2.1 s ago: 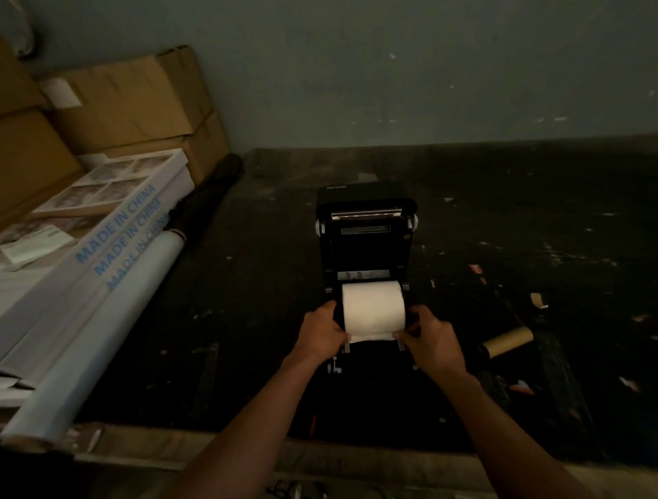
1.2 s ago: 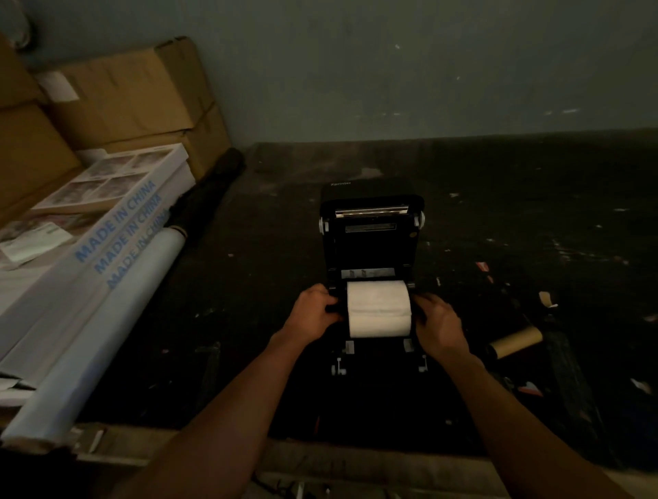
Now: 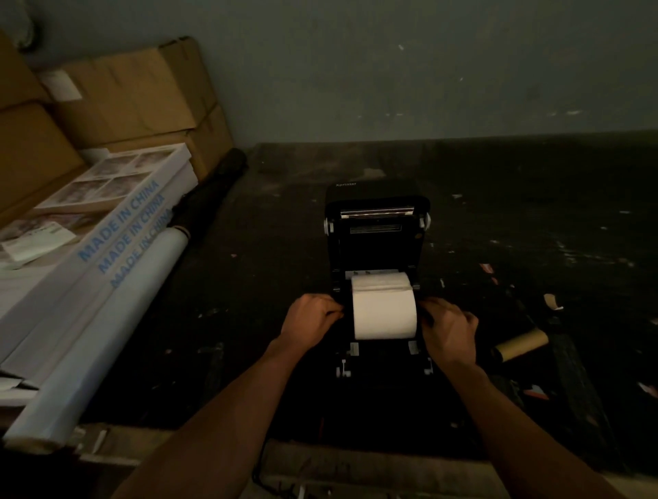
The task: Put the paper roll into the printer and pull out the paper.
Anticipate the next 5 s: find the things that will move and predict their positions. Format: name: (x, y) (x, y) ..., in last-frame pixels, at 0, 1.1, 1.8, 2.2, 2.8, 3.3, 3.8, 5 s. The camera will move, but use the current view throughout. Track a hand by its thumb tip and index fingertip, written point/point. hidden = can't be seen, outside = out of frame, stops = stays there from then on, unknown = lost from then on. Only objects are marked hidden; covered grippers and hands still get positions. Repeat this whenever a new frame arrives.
white paper roll: (383, 310) (383, 309) (382, 311) (382, 309) (384, 299) (380, 295) (380, 301) (381, 303)
left hand: (341, 310)/(343, 306) (366, 291)/(358, 281) (375, 320)/(358, 285) (381, 320)/(352, 286) (379, 313)/(350, 274) (378, 310)/(351, 275) (377, 312)/(350, 279) (364, 331)/(342, 288)
right hand: (425, 316)/(416, 304) (400, 283)/(410, 289) (400, 302)/(412, 296) (402, 306)/(404, 299) (403, 300)/(405, 293) (399, 293)/(402, 285) (397, 301)/(404, 292) (408, 328)/(418, 300)

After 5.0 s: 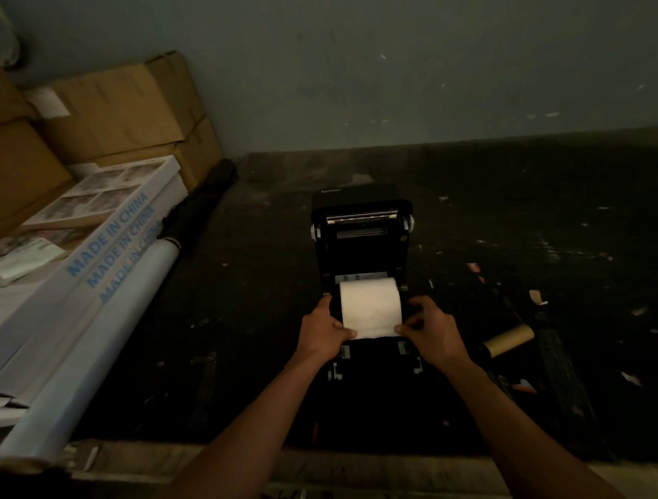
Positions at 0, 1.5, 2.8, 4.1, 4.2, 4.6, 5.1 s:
white paper roll: (370, 306) (371, 307) (371, 308) (372, 315) (372, 316) (374, 319) (371, 309)
left hand: (355, 333)/(332, 292) (352, 341)/(340, 301) (356, 352)/(366, 317) (361, 416)/(356, 358) (362, 420)/(359, 361) (363, 436)/(366, 377) (322, 182)/(288, 166)
right hand: (397, 329)/(406, 301) (400, 338)/(404, 313) (390, 364)/(385, 338) (405, 417)/(389, 379) (405, 420)/(389, 381) (400, 430)/(385, 387) (402, 200)/(421, 174)

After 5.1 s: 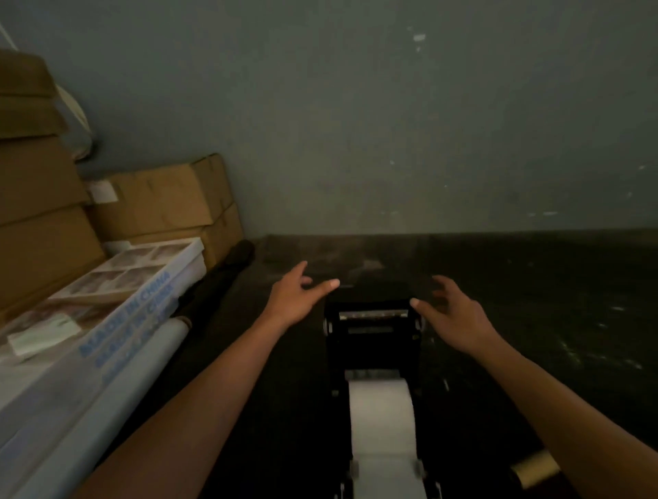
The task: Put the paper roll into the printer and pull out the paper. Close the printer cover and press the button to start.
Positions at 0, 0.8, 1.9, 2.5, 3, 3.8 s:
black printer cover: (373, 331) (377, 334) (387, 415) (382, 420) stops
left hand: (336, 279)/(306, 260) (357, 328)/(328, 296) (380, 474)/(336, 392) (382, 487)/(327, 405) stops
right hand: (412, 301)/(430, 276) (403, 323)/(418, 296) (411, 462)/(433, 396) (405, 472)/(434, 403) stops

